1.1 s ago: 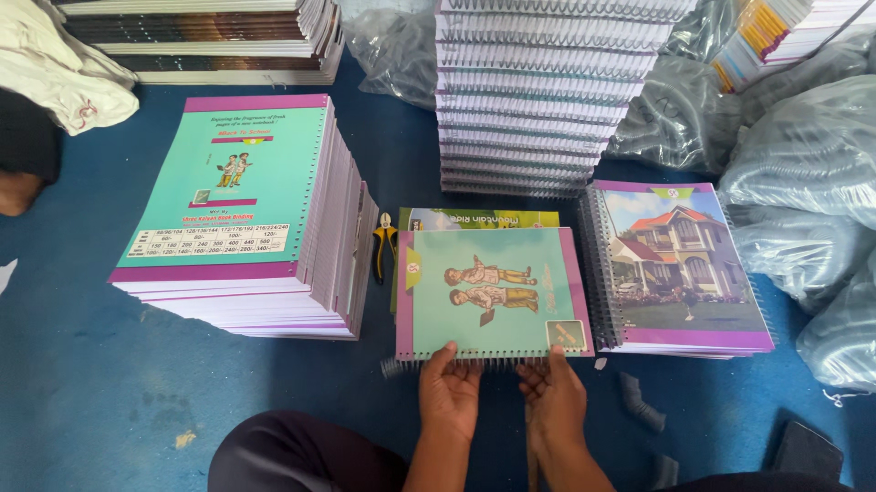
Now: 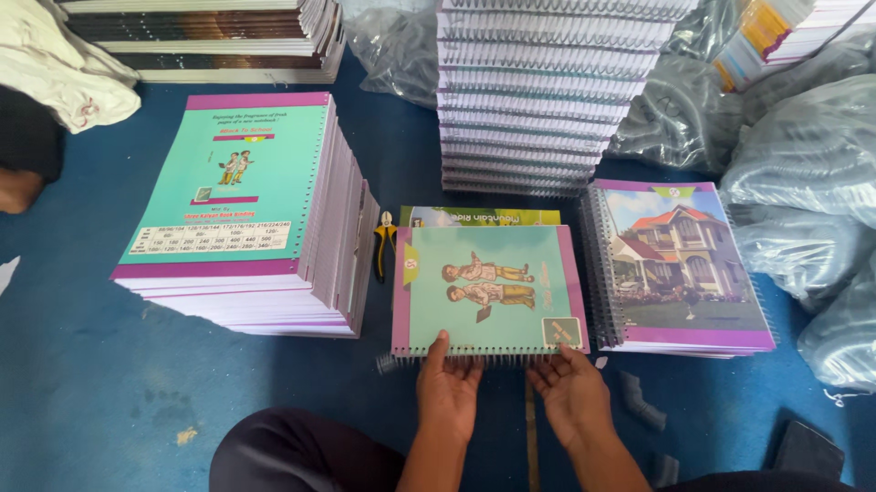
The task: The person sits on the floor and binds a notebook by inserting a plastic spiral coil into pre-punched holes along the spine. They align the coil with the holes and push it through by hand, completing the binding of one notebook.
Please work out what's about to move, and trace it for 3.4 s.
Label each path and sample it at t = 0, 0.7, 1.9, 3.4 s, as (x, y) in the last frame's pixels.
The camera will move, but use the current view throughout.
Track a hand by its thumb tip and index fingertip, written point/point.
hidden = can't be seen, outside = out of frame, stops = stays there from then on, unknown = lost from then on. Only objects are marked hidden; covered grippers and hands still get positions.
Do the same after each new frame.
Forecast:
plastic spiral coil: (485, 358) (481, 358) (465, 353) (475, 354)
left hand: (443, 337)/(447, 334) (537, 250)/(531, 228) (543, 339)/(537, 316) (417, 325)/(425, 335)
right hand: (565, 347)/(553, 343) (587, 320)/(529, 344) (552, 348)/(529, 346) (532, 354)/(531, 350)

